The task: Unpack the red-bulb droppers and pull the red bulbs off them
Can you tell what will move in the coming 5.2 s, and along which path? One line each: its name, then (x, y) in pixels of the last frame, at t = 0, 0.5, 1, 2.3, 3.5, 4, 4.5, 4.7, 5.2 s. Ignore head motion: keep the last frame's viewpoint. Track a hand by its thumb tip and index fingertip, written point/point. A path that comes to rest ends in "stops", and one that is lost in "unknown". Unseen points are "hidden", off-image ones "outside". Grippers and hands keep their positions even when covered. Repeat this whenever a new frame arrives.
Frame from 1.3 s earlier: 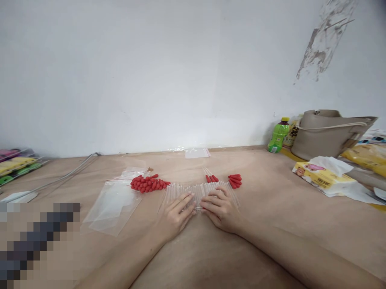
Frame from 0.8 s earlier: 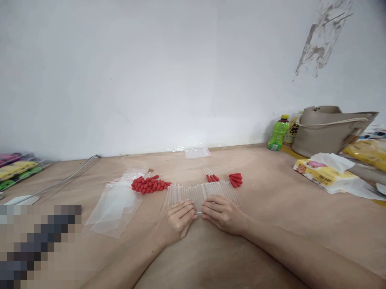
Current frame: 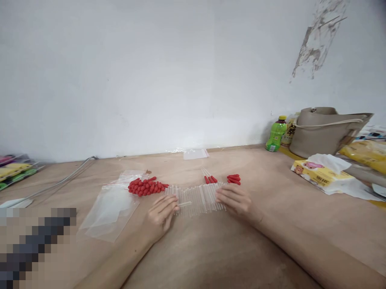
clear dropper tube: (184, 204) (178, 189) hidden hidden hidden hidden hidden hidden hidden
red rubber bulb: hidden (247, 166) (234, 171) hidden (232, 173) stops
clear dropper tube: (207, 172) (207, 172) (207, 172) (207, 172) (203, 213) (202, 221) (197, 213) (190, 198) (183, 193)
red rubber bulb: (214, 180) (214, 180) (214, 180) (214, 180) hidden hidden hidden hidden (249, 161)
left hand: (177, 208)/(183, 205) (173, 199)/(182, 189) (186, 211)/(190, 201) (179, 204)/(184, 194) (194, 216)/(202, 206) (196, 222)/(201, 219) (187, 217)/(194, 214) (177, 203)/(184, 197) (177, 202)/(185, 193)
right hand: (220, 202)/(214, 199) (238, 165)/(238, 166) (238, 171)/(236, 167) (220, 169)/(224, 172) (214, 213)/(209, 211) (208, 222)/(205, 218) (223, 216)/(214, 212) (229, 196)/(225, 192) (240, 160)/(241, 160)

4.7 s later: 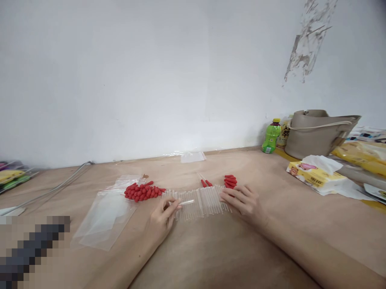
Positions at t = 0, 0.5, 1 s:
clear dropper tube: (186, 202) (179, 198) hidden
red rubber bulb: hidden (245, 164) (231, 172)
left hand: (174, 208)/(180, 202) (174, 207)/(182, 198) (184, 216)/(186, 199)
right hand: (225, 200)/(221, 196) (236, 163)/(237, 163) (232, 172)/(233, 172)

